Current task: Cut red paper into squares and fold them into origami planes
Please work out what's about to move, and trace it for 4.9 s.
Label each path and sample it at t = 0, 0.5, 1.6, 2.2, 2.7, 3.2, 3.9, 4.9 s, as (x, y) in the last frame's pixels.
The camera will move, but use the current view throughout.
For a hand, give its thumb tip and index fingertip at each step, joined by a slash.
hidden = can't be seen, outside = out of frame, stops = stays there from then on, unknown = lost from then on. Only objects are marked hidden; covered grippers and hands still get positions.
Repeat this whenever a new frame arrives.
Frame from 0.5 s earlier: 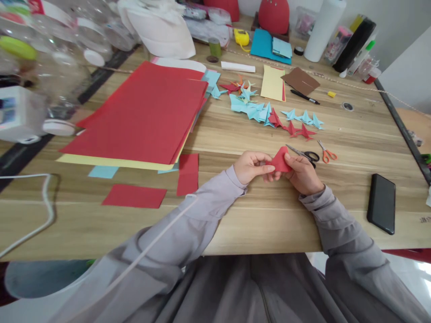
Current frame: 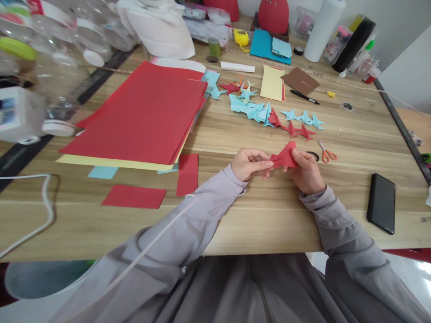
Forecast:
folded red origami paper: (285, 157) (289, 157) (288, 157) (286, 155) (282, 155) (279, 157) (284, 153) (296, 156)
left hand: (277, 166)/(269, 165) (283, 167)/(274, 168) (283, 169)/(272, 171) (285, 168)/(270, 173) (284, 167)/(270, 169) (282, 165)/(271, 169) (278, 158)/(269, 153) (282, 157)/(281, 166)
right hand: (292, 149)/(287, 163) (276, 163)/(279, 167) (277, 162)/(278, 169) (279, 161)/(277, 165) (289, 151)/(290, 158) (286, 152)/(282, 159) (288, 153)/(285, 157) (285, 157)/(286, 159)

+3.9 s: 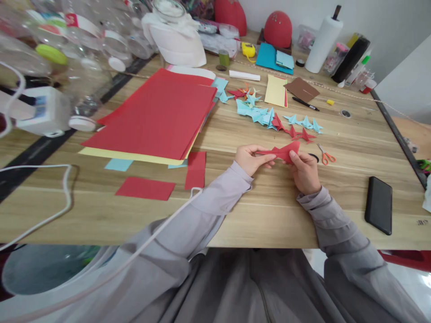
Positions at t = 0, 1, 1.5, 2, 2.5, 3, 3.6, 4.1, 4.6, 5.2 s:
folded red origami paper: (286, 153) (297, 156) (299, 155) (304, 153) (263, 153) (265, 158) (266, 158) (269, 163) (269, 163) (268, 174)
left hand: (281, 157)/(271, 153) (284, 155)/(283, 165) (284, 157)/(276, 162) (272, 147)/(270, 154) (279, 153)/(275, 151) (282, 162)/(278, 161) (283, 165)/(279, 160) (281, 170)/(278, 165) (268, 160)/(276, 156) (278, 179)/(277, 174)
right hand: (290, 152)/(287, 156) (286, 156)/(288, 159) (287, 155)/(291, 159) (292, 151)/(294, 158) (275, 170)/(272, 155) (280, 161)/(281, 161) (278, 165)/(282, 162) (280, 168)/(284, 169) (285, 167)/(288, 171) (278, 174)/(272, 177)

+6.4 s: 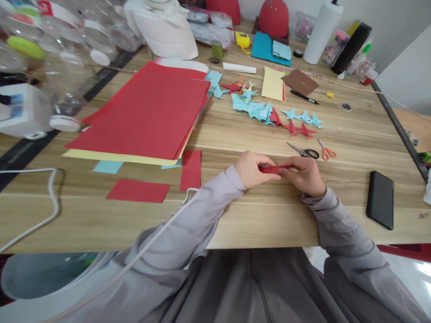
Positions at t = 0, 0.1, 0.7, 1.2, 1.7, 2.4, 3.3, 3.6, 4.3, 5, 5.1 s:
folded red origami paper: (273, 169) (272, 168) (271, 160) (270, 160) (274, 163) (268, 160) (274, 168) (274, 168) (270, 168) (265, 178) (265, 178)
left hand: (281, 177)/(277, 171) (280, 175)/(277, 169) (275, 165)/(281, 158) (283, 165)/(277, 160) (282, 164)/(276, 160) (277, 164)/(278, 156) (278, 172)/(275, 171) (278, 172)/(275, 172) (280, 171)/(278, 168) (285, 166)/(281, 171) (285, 167)/(280, 172)
right hand: (277, 169)/(275, 170) (278, 168)/(276, 169) (283, 163)/(286, 163) (279, 167)/(280, 166) (283, 166)/(283, 164) (283, 165)/(276, 170) (278, 168)/(273, 169) (278, 170)/(271, 170) (280, 166)/(278, 165) (280, 166)/(280, 167) (280, 166)/(280, 167)

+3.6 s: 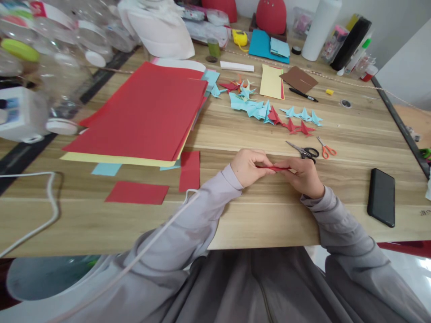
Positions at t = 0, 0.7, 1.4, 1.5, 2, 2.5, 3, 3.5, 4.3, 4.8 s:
folded red origami paper: (273, 168) (269, 167) (264, 178) (264, 178) (262, 179) (261, 180) (261, 182) (262, 182) (266, 167) (270, 165)
left hand: (278, 172)/(275, 171) (280, 170)/(277, 167) (285, 166)/(281, 170) (285, 167)/(280, 171) (280, 167)/(277, 171) (281, 168)/(279, 169) (285, 169)/(279, 168) (285, 166)/(279, 169) (277, 166)/(279, 168) (271, 165)/(274, 166)
right hand: (278, 169)/(271, 169) (279, 165)/(277, 164) (279, 165)/(280, 166) (279, 165)/(280, 167) (281, 164)/(278, 166) (282, 164)/(280, 164) (281, 162)/(280, 166) (281, 164)/(279, 165) (276, 168)/(274, 164) (275, 168)/(272, 164)

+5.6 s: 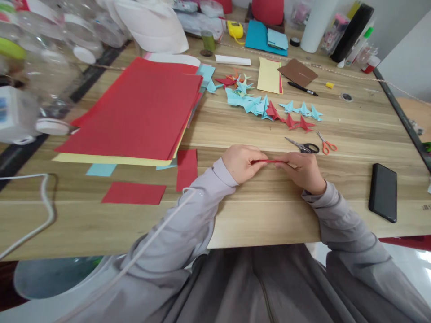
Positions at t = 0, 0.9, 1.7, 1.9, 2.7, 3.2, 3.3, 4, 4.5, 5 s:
left hand: (267, 162)/(270, 164) (269, 162)/(270, 165) (270, 163)/(269, 166) (269, 163)/(268, 165) (270, 165)/(270, 165) (269, 168)/(268, 166) (268, 167)/(268, 167) (270, 165)/(270, 170) (273, 163)/(275, 164) (279, 156)/(274, 158)

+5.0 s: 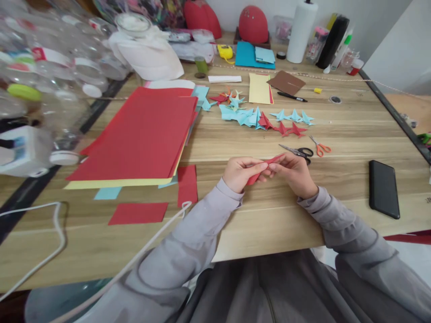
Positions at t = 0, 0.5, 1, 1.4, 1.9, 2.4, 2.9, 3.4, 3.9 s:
folded red origami paper: (261, 170) (270, 179) (273, 182) (272, 183) (267, 184) (266, 168) (267, 167) (265, 165) (262, 168)
left hand: (272, 164)/(269, 166) (279, 172)/(275, 171) (282, 175)/(277, 176) (281, 174)/(278, 171) (277, 172)/(277, 172) (271, 168)/(273, 169) (263, 168)/(264, 171) (264, 167)/(262, 166) (268, 172)/(268, 162)
right hand: (270, 165)/(271, 166) (271, 164)/(272, 167) (274, 161)/(278, 170) (275, 162)/(280, 171) (276, 160)/(278, 172) (271, 166)/(272, 166) (269, 168)/(272, 173) (276, 163)/(276, 171) (269, 169)/(267, 168)

